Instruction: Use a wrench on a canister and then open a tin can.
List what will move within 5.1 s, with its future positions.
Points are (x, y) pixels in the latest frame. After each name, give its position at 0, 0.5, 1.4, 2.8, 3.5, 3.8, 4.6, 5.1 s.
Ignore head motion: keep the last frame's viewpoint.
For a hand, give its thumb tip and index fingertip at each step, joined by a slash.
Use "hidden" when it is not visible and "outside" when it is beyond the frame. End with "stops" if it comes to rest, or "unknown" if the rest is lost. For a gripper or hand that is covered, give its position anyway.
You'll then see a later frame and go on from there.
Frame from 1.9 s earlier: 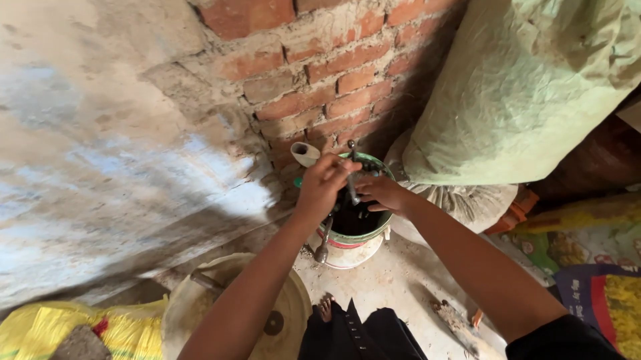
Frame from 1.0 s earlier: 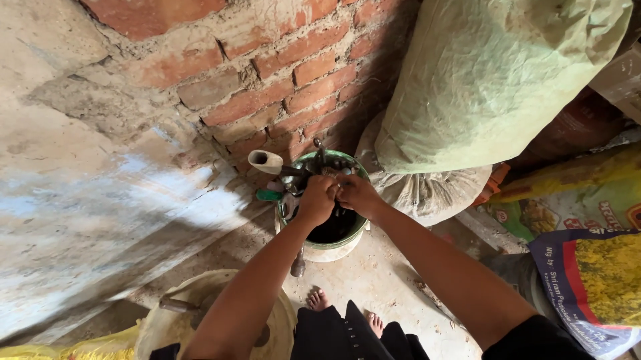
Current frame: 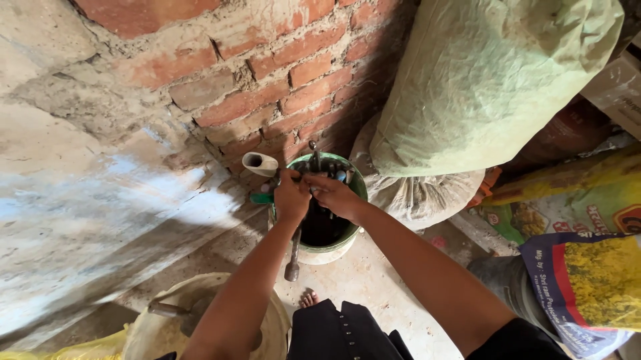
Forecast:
left hand: (305, 180)/(295, 174) (308, 179)/(304, 167) (224, 350)/(205, 335) unknown
right hand: (314, 194)/(303, 177) (320, 193)/(305, 168) (431, 323)/(431, 257) unknown

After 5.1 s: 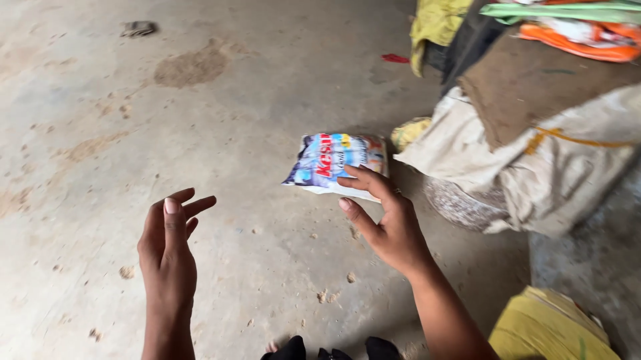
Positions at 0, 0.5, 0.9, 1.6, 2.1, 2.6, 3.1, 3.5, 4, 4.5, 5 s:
left hand: (168, 198)/(192, 191) (68, 146)/(89, 146) (50, 131)/(56, 131) (54, 68)/(60, 73) (57, 47)/(61, 54) (3, 27)/(8, 32) outside outside outside outside outside
right hand: (341, 204)/(348, 169) (230, 135)/(239, 102) (176, 117)/(189, 82) (165, 40)/(170, 22) (161, 10)/(163, 2) outside outside outside outside outside outside

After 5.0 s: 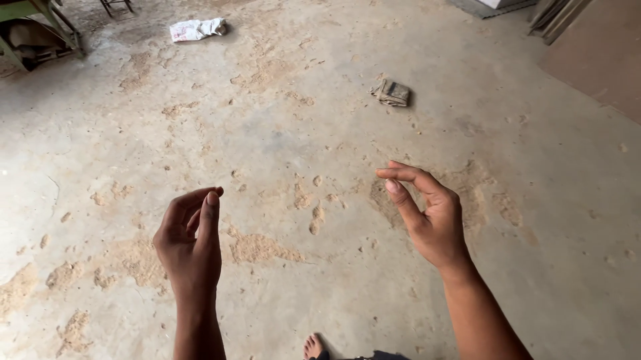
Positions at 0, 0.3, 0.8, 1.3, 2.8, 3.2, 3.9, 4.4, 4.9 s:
left hand: (210, 196)/(213, 192) (207, 162)/(210, 161) (240, 90)/(239, 90) (293, 30)/(290, 32) outside outside outside outside outside
right hand: (389, 184)/(381, 175) (357, 151)/(352, 146) (358, 81)/(353, 81) (409, 18)/(403, 20) outside outside outside outside outside

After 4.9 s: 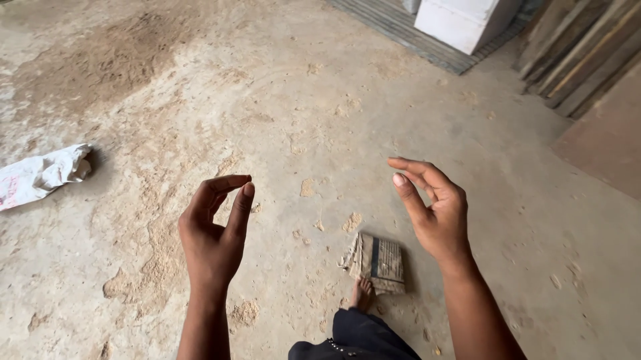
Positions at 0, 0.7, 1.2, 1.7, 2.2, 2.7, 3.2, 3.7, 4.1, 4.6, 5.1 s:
left hand: (250, 188)/(243, 181) (317, 75)/(306, 71) (315, 27)/(307, 25) outside outside outside outside outside outside outside outside
right hand: (397, 177)/(393, 164) (410, 59)/(405, 55) (404, 18)/(400, 15) outside outside outside outside outside outside outside outside

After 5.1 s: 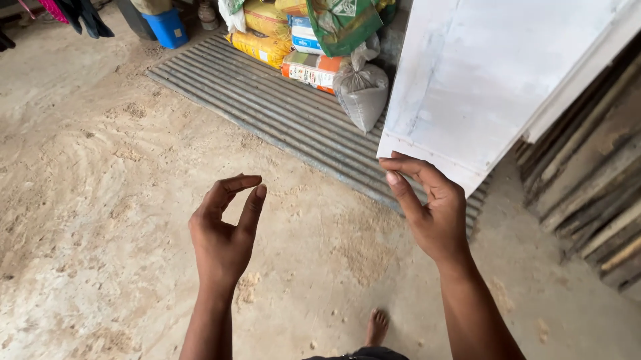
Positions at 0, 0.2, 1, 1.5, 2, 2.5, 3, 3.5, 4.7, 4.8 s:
left hand: (260, 188)/(252, 182) (290, 152)/(285, 149) (305, 84)/(299, 85) (323, 12)/(319, 11) outside outside outside outside outside outside
right hand: (390, 176)/(385, 167) (405, 135)/(401, 127) (387, 66)/(383, 62) (400, 8)/(400, 4) outside outside outside outside outside outside

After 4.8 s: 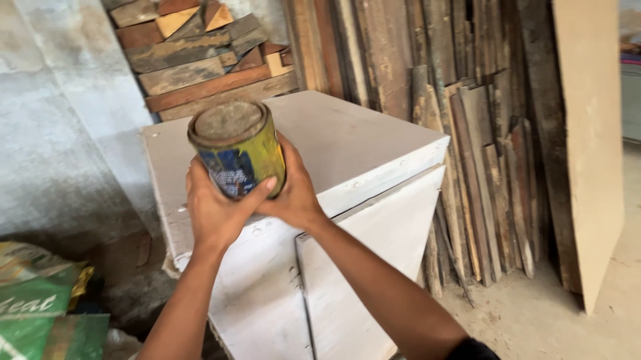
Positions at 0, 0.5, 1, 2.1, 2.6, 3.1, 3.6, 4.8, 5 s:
yellow and blue tin can: (238, 151) (433, 175) outside outside outside outside outside outside outside
left hand: (272, 183)/(216, 156) (458, 222)/(414, 153) outside outside outside outside outside outside outside
right hand: (245, 198)/(275, 129) (419, 240)/(456, 162) outside outside outside outside outside outside outside

